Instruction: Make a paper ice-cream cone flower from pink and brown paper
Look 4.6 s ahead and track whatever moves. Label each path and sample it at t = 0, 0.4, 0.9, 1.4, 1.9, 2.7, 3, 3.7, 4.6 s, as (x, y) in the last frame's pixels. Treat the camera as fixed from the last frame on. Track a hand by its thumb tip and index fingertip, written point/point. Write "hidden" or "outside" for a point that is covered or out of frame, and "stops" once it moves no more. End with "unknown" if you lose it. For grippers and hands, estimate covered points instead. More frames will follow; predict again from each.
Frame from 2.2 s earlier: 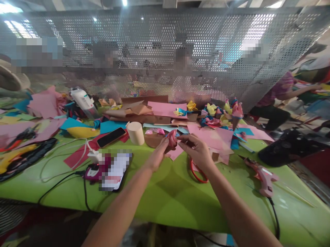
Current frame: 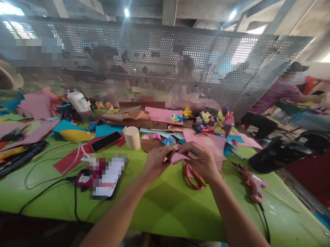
brown paper cone with pink swirl top: (176, 157) (174, 157) (165, 148) (168, 153) (162, 145) (152, 136) (154, 135) (148, 135) (172, 151)
left hand: (176, 160)/(177, 151) (178, 162)/(178, 153) (172, 160)/(171, 152) (175, 158)/(173, 149) (170, 151)/(168, 144) (161, 140)/(158, 140) (162, 142)/(159, 138) (159, 140)/(155, 141) (174, 157)/(173, 150)
right hand: (178, 154)/(178, 156) (178, 155)/(176, 153) (182, 146)/(178, 147) (205, 160)/(202, 161) (199, 152)/(196, 150) (200, 152)/(198, 150) (200, 152)/(197, 150) (200, 151)/(197, 150) (256, 182)/(262, 188)

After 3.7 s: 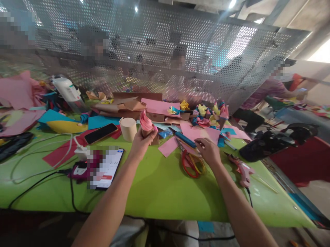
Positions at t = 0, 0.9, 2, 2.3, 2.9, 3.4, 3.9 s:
brown paper cone with pink swirl top: (146, 126) (171, 142) (176, 157) (172, 157) (168, 155) (167, 159) (170, 161)
pink hot glue gun: (243, 169) (243, 168) (235, 169) (224, 170) (219, 170) (215, 170) (215, 172)
left hand: (158, 131)/(153, 132) (172, 148)/(172, 142) (173, 157)/(174, 157) (181, 166)/(172, 159) (181, 172)/(172, 159) (180, 169)/(171, 159) (178, 167)/(171, 161)
right hand: (196, 142)/(193, 142) (244, 169)/(249, 174) (224, 179)/(215, 172) (218, 184)/(209, 177) (213, 182)/(203, 175) (208, 182)/(200, 177) (208, 185)/(202, 179)

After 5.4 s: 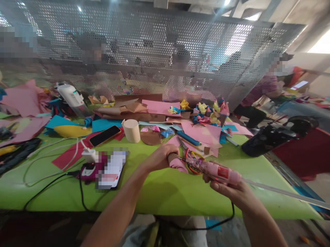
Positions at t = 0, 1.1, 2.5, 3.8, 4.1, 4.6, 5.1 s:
pink hot glue gun: (215, 171) (213, 183) (223, 181) (239, 161) stops
left hand: (178, 162)/(175, 161) (184, 176)/(175, 166) (181, 174)/(174, 166) (186, 168)/(175, 160) (185, 172)/(180, 162) (186, 175)/(180, 165) (189, 177)/(189, 162)
right hand: (211, 182)/(205, 171) (209, 178)/(204, 179) (210, 179)/(210, 179) (238, 154)/(242, 161) (194, 177)/(189, 155) (182, 172)/(179, 155) (184, 172)/(181, 153)

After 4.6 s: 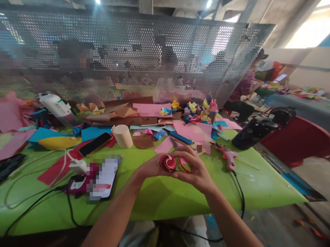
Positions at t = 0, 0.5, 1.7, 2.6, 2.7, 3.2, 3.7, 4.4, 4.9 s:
brown paper cone with pink swirl top: (168, 163) (169, 164) (170, 152) (170, 148) stops
left hand: (179, 177)/(173, 167) (181, 178)/(181, 163) (182, 169)/(183, 153) (177, 164)/(177, 148) (176, 164)/(177, 150) unknown
right hand: (172, 175)/(169, 157) (175, 174)/(171, 155) (178, 146)/(180, 148) (177, 150)/(176, 152) (177, 150)/(176, 153) (180, 150)/(179, 149) (179, 149)/(178, 148) (178, 150)/(177, 151) (177, 151)/(175, 154)

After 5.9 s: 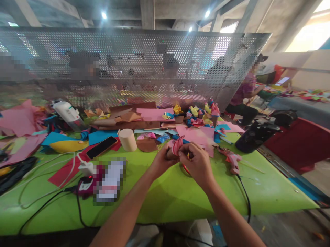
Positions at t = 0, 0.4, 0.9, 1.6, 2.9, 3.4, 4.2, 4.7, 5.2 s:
brown paper cone with pink swirl top: (175, 148) (175, 149) (175, 149) (175, 149) (174, 149) (175, 149) (175, 148) (175, 148) (163, 141)
left hand: (183, 159)/(177, 150) (179, 157)/(175, 150) (179, 158)/(174, 150) (178, 157)/(173, 153) (178, 156)/(171, 153) (177, 156)/(171, 153) (177, 157)/(172, 152) (181, 158)/(175, 149) (167, 151)/(166, 145)
right hand: (182, 153)/(180, 155) (181, 152)/(178, 151) (181, 152)/(177, 153) (181, 151)/(177, 153) (180, 151)/(177, 150) (181, 151)/(177, 151) (181, 152)/(178, 153) (180, 151)/(177, 152) (173, 143)/(172, 139)

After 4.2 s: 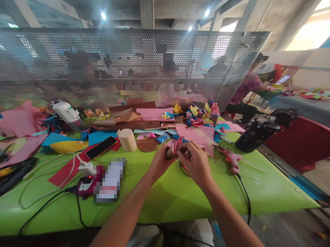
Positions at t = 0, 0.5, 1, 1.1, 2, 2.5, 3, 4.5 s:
brown paper cone with pink swirl top: (174, 148) (174, 147) (162, 141) (159, 140) (169, 143) (170, 143) (172, 140) (178, 135)
left hand: (177, 157)/(172, 152) (181, 158)/(175, 149) (166, 151)/(165, 145) (166, 149)/(165, 145) (173, 152)/(170, 146) (172, 150)/(169, 147) (172, 150)/(170, 150) (170, 148)/(170, 154)
right hand: (181, 152)/(178, 153) (179, 151)/(177, 152) (173, 143)/(172, 139) (168, 145)/(167, 139) (167, 150)/(169, 143) (167, 150)/(168, 146) (168, 149)/(170, 147) (174, 141)/(175, 143)

